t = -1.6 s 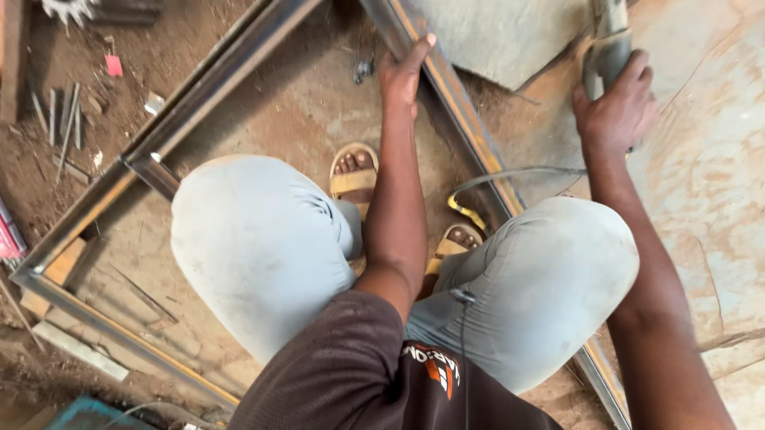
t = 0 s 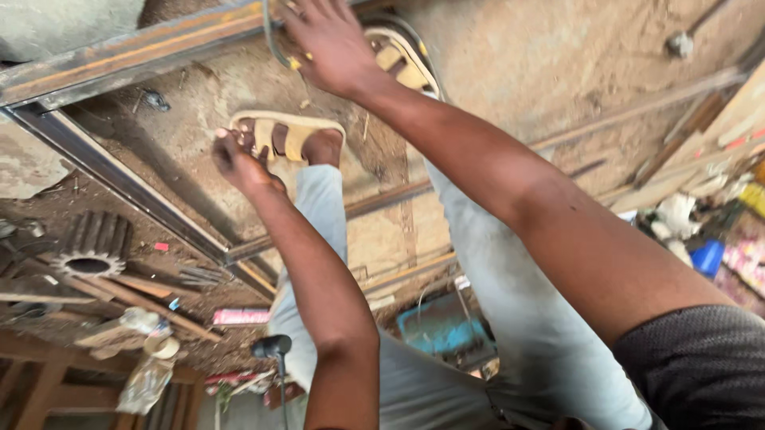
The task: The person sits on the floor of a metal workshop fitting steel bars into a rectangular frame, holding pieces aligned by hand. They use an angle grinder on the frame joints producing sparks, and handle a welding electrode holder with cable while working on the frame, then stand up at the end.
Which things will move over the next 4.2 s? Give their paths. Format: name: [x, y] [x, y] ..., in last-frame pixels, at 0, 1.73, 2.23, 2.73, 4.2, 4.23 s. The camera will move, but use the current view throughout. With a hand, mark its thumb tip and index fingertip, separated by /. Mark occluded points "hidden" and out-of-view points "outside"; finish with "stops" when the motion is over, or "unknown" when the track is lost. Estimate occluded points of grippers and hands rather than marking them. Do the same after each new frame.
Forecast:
short steel angle bar: hidden hidden outside hidden [4, 28] [5, 27]
left hand: [221, 129]/[220, 131] [486, 121]/[475, 117] [463, 129]/[432, 119] [167, 290]/[108, 300] unknown

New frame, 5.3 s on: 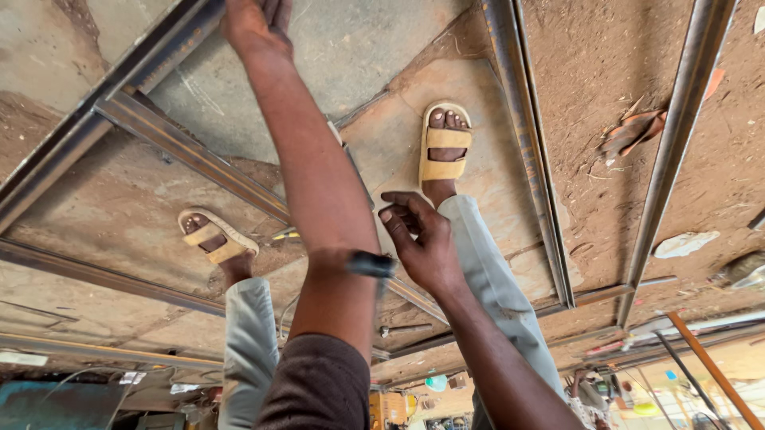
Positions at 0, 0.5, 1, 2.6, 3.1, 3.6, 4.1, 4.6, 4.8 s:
welding electrode holder with cable: [353, 163] [353, 163] [353, 163] [616, 147] [572, 124] [548, 90] [524, 30] [552, 80] [546, 114]
long steel angle bar with yellow marks: [526, 149] [526, 149] [526, 149] [524, 121] [509, 98] [498, 51] outside stops
short steel angle bar: hidden hidden hidden [263, 25] [263, 25] [263, 25] [263, 25] outside outside
right hand: [386, 213]/[387, 195] [388, 218]/[390, 203] [408, 215]/[409, 203] [561, 171]/[644, 142] [515, 155]/[600, 102] [482, 113]/[557, 59] [456, 81]/[535, 17] [505, 96]/[558, 79] [513, 118]/[555, 101]

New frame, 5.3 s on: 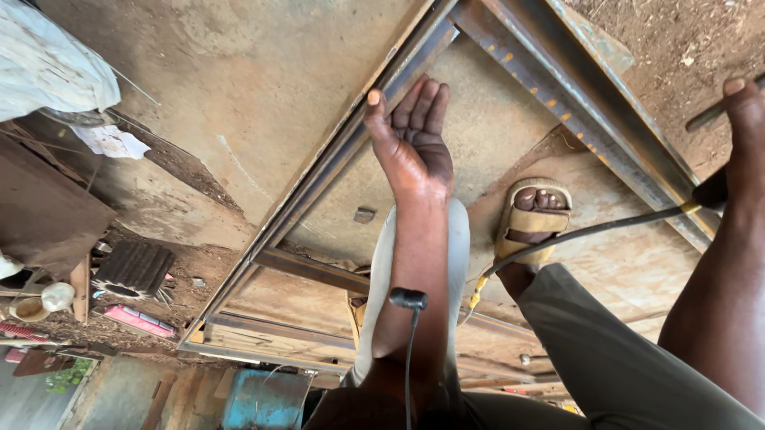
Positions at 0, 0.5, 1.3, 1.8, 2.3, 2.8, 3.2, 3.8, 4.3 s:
welding electrode holder with cable: [723, 167] [734, 96] [730, 103] [730, 103] [730, 103] [656, 133] [594, 158] [539, 137] [539, 136]
long steel angle bar with yellow marks: [598, 141] [598, 141] [598, 141] [615, 140] [631, 169] [654, 220] stops
short steel angle bar: [353, 141] [350, 148] [346, 146] [341, 162] [343, 168] [333, 172] [327, 165] [323, 161] [323, 157]
left hand: [370, 99]/[391, 87] [388, 92]/[413, 86] [386, 86]/[415, 78] [385, 80]/[416, 64] [372, 60]/[404, 37] [377, 46]/[403, 18] [377, 38]/[400, 11] [382, 41]/[406, 15] [380, 32]/[410, 8]
right hand: [732, 89]/[742, 91] [731, 61]/[753, 43] [506, 107]/[510, 49] [493, 68]/[475, 30] [486, 58]/[503, 48] [675, 86]/[738, 64] [528, 213]/[604, 144] [480, 184]/[528, 127] [481, 179]/[525, 132]

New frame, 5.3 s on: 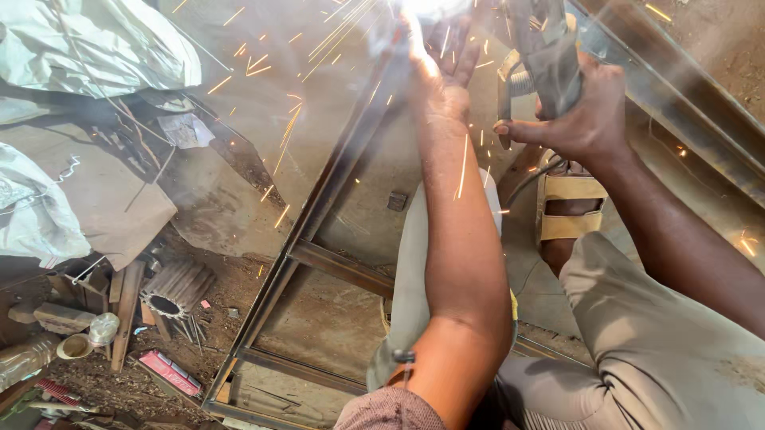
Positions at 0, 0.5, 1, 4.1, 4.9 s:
welding electrode holder with cable: [547, 66] [546, 57] [560, 55] hidden hidden
left hand: [406, 22]/[427, 19] [407, 13]/[424, 11] [404, 15]/[431, 26] [386, 256]/[383, 240] [380, 253]/[376, 239]
right hand: [501, 127]/[545, 81] [497, 122]/[535, 67] [507, 124]/[537, 67] [347, 180]/[350, 174] unknown

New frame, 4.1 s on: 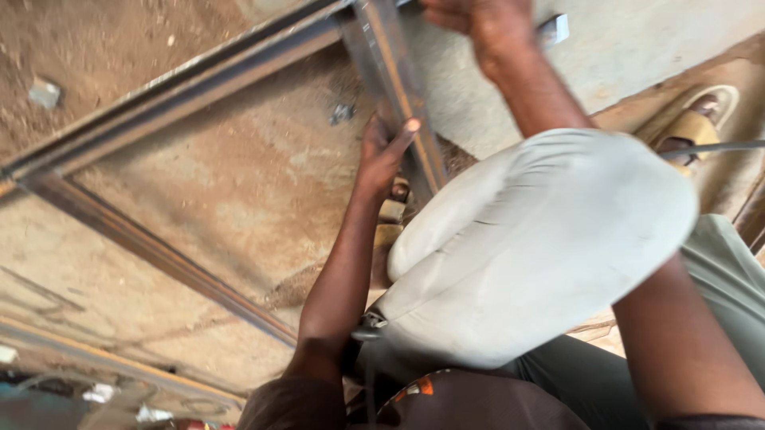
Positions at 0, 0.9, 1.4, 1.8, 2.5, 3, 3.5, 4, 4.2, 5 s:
welding electrode holder with cable: hidden hidden hidden hidden [512, 85] [486, 72] [482, 71] [484, 65] [486, 65] outside
left hand: [414, 125]/[406, 106] [398, 119]/[386, 103] [414, 118]/[408, 110] [417, 118]/[412, 113] [419, 119]/[413, 112] [419, 118]/[412, 111] [420, 117]/[403, 108] [420, 115]/[397, 106] [422, 113]/[404, 98] [394, 114]/[387, 116]

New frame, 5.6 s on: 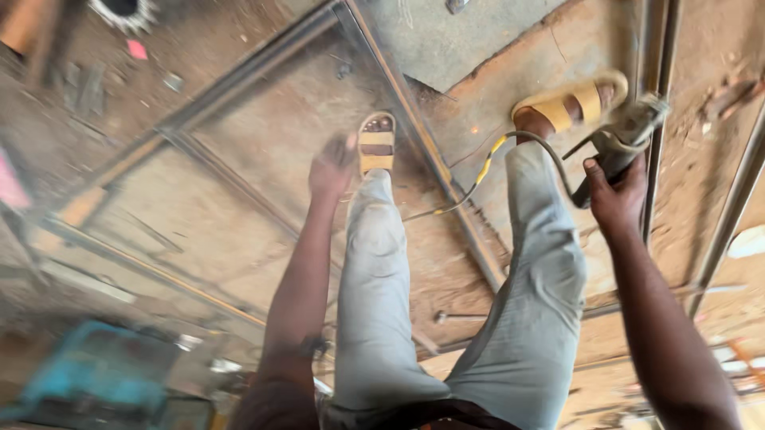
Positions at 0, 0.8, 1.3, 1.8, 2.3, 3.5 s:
welding electrode holder with cable: [619, 146] [449, 325] [420, 270] [379, 360] hidden hidden
left hand: [356, 145]/[341, 133] [262, 249]/[257, 244] [243, 199]/[235, 186] [323, 154]/[308, 131] [353, 185]/[343, 159] [435, 250]/[438, 229]
right hand: [586, 162]/[615, 140] [441, 310]/[440, 316] [418, 259]/[416, 263] [370, 354]/[368, 348] [220, 370]/[209, 368] [327, 308]/[326, 316]

